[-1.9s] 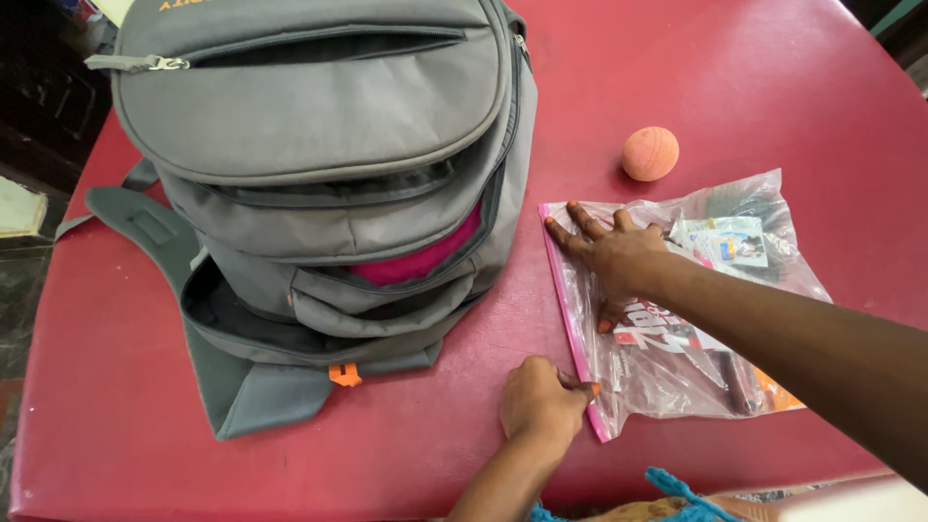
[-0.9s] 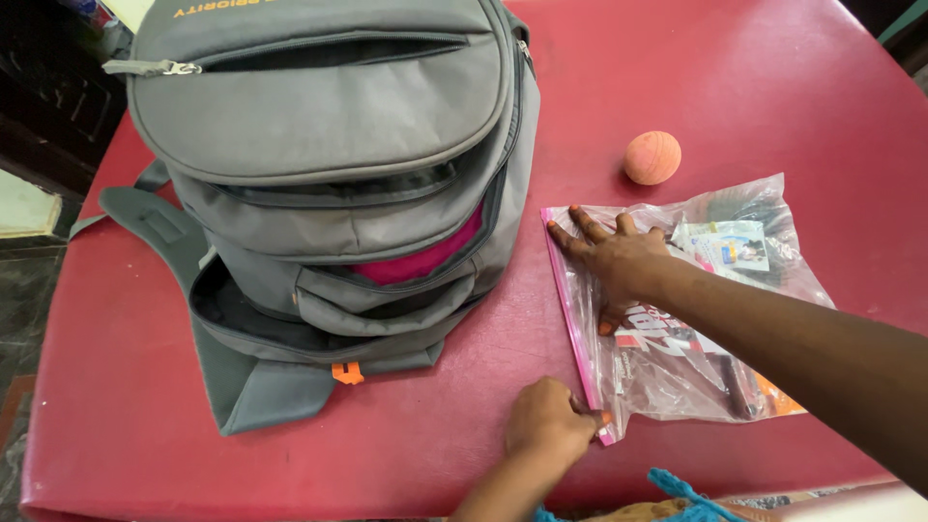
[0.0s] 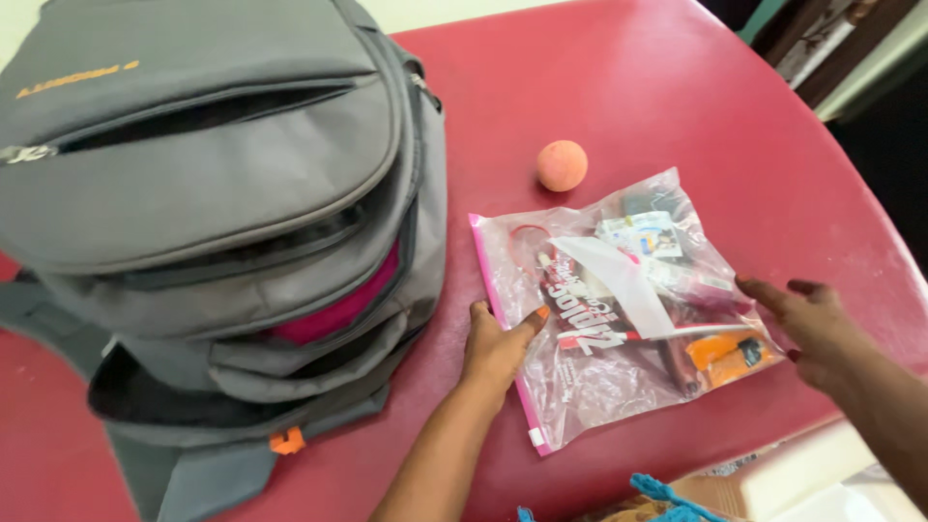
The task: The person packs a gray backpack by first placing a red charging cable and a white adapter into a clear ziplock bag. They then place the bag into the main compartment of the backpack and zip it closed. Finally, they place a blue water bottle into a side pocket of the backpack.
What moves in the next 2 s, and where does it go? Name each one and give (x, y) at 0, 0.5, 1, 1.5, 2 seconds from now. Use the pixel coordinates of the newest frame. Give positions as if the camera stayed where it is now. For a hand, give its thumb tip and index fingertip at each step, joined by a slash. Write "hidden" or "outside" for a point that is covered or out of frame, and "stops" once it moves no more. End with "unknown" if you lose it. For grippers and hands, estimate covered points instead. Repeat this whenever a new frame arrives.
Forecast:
clear ziplock bag with items: (616, 307) (629, 302) (608, 288) (630, 306) (664, 325)
left hand: (546, 314)/(497, 305) (603, 262)/(559, 200) (643, 222)/(581, 189) (637, 246)/(583, 244) (682, 236)/(663, 224)
right hand: (738, 284)/(801, 287) (778, 321)/(773, 332) (764, 329)/(743, 336) (752, 320)/(737, 340) (785, 320)/(761, 331)

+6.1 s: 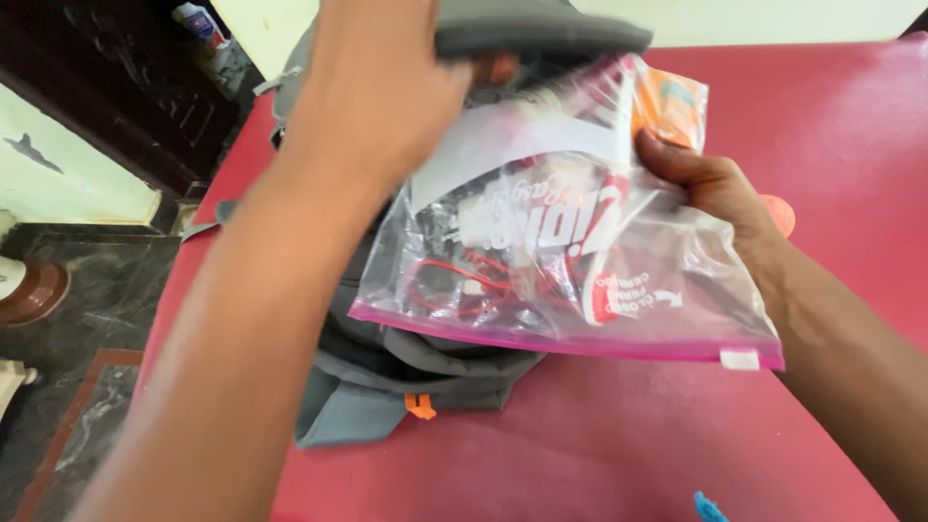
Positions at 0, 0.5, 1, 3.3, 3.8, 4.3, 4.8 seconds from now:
clear ziplock bag with items: (551, 220) (591, 281) (554, 360) (520, 153) (446, 199) (438, 186) (458, 166)
gray backpack: hidden (471, 250) (471, 250) (441, 210) (443, 180) (433, 197) (446, 191)
right hand: (642, 135)/(617, 139) (716, 242)/(664, 226) (681, 423)/(682, 429) (547, 19)/(532, 12) (528, 89)/(511, 70) (557, 234)/(570, 190) (552, 190)/(578, 159)

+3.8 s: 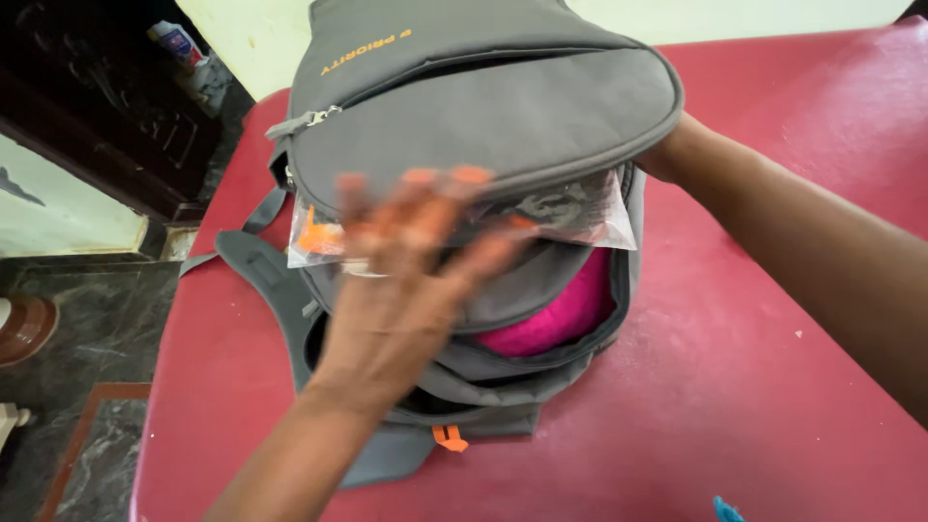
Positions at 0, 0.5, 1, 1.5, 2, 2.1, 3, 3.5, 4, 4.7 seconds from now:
clear ziplock bag with items: (478, 215) (479, 204) (495, 182) (495, 198) (501, 196) (504, 194) (498, 200) stops
gray backpack: (471, 196) (469, 214) (477, 207) (480, 213) (483, 210) (486, 210) (487, 211) (470, 204) (479, 207) (477, 222)
left hand: (466, 248)/(526, 207) (389, 229)/(340, 208) (374, 226)/(360, 200) (408, 248)/(396, 227) (408, 271)/(413, 240) (397, 269)/(416, 240) (365, 225)/(361, 210) (310, 183)/(318, 173) (307, 181)/(274, 132) (304, 206)/(295, 192)
right hand: (558, 101)/(538, 82) (594, 247)/(601, 201) (585, 202)/(608, 169) (617, 196)/(621, 169) (620, 231)/(611, 214) (617, 240)/(612, 222) (682, 179)/(666, 166) (682, 217)/(683, 202) (651, 210)/(655, 188) (617, 176)/(587, 130)

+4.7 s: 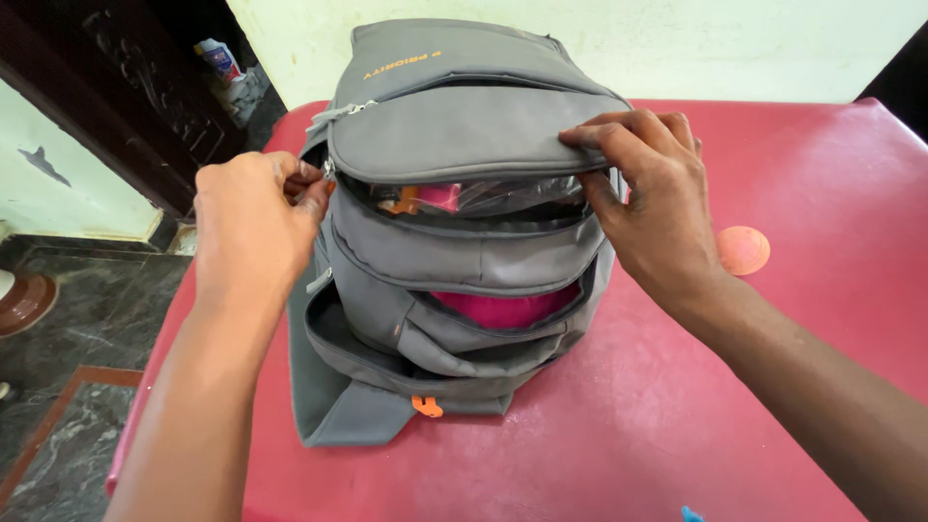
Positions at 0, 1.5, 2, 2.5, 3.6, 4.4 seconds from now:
gray backpack: (471, 210) (459, 209) (472, 211) (479, 208) (487, 222) (485, 209)
left hand: (323, 187)/(316, 175) (426, 206)/(419, 257) (403, 190)/(420, 212) (399, 192)/(414, 199) (322, 271)/(311, 236) (338, 212)/(337, 196)
right hand: (590, 178)/(566, 137) (472, 240)/(485, 234) (544, 239)/(545, 236) (668, 185)/(667, 192) (622, 162)/(631, 144) (650, 142)/(655, 146)

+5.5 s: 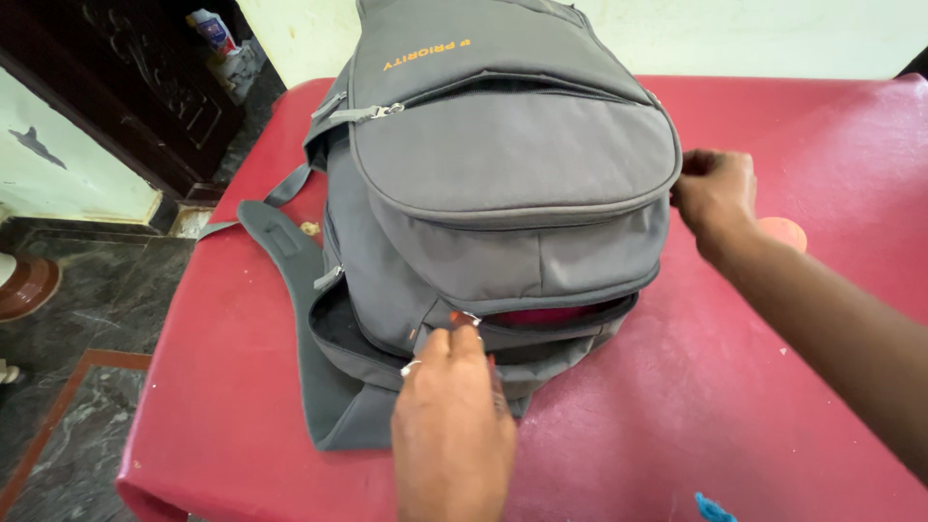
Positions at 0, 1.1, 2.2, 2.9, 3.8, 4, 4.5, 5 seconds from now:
gray backpack: (496, 218) (500, 214) (493, 212) (493, 213) (488, 208) (483, 210) (469, 202) (462, 197)
left hand: (485, 369)/(469, 334) (531, 360)/(515, 323) (474, 303)/(470, 318) (350, 293)/(332, 258) (338, 280)/(332, 257) (338, 283)/(328, 262) (334, 277)/(322, 268) (348, 274)/(340, 253)
right hand: (661, 172)/(668, 165) (532, 330)/(538, 341) (684, 239)/(691, 242) (654, 235)/(660, 219) (657, 276)/(658, 257) (659, 280)/(656, 261) (655, 332)/(655, 302) (649, 335)/(642, 325)

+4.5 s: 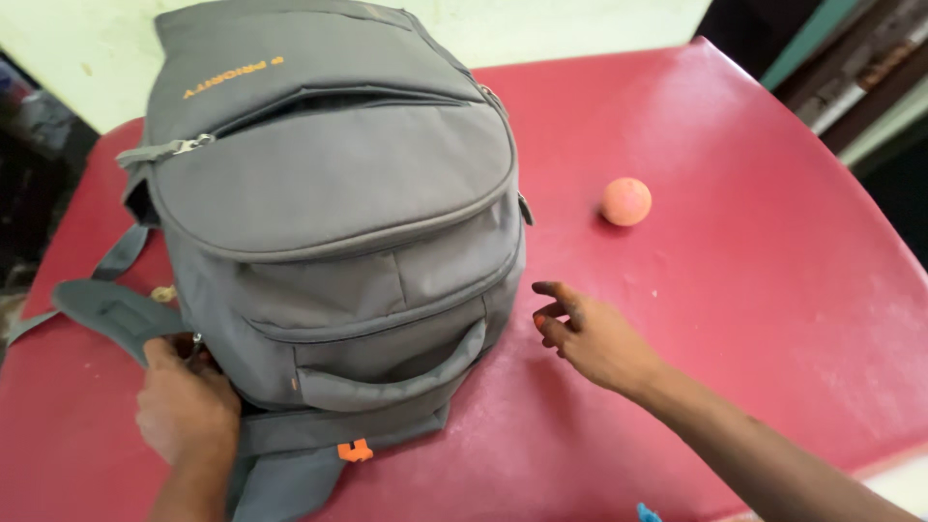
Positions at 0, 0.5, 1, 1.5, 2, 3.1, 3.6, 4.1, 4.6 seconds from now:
gray backpack: (341, 232) (329, 230) (345, 222) (339, 224) (297, 239) (230, 218) (262, 219) (270, 209) (268, 208)
left hand: (203, 353)/(186, 346) (218, 345)/(203, 325) (235, 331)/(223, 314) (251, 337)/(226, 312) (307, 389)/(276, 391) (264, 405)/(259, 398) (304, 355)/(313, 370) (313, 357)/(317, 356) (306, 383)/(313, 371)
right hand: (541, 317)/(537, 287) (534, 323)/(531, 312) (505, 309)/(504, 324) (485, 358)/(463, 365) (575, 265)/(558, 258) (261, 379)/(273, 405) (284, 387)/(297, 402) (338, 394)/(351, 412) (424, 393)/(438, 400)

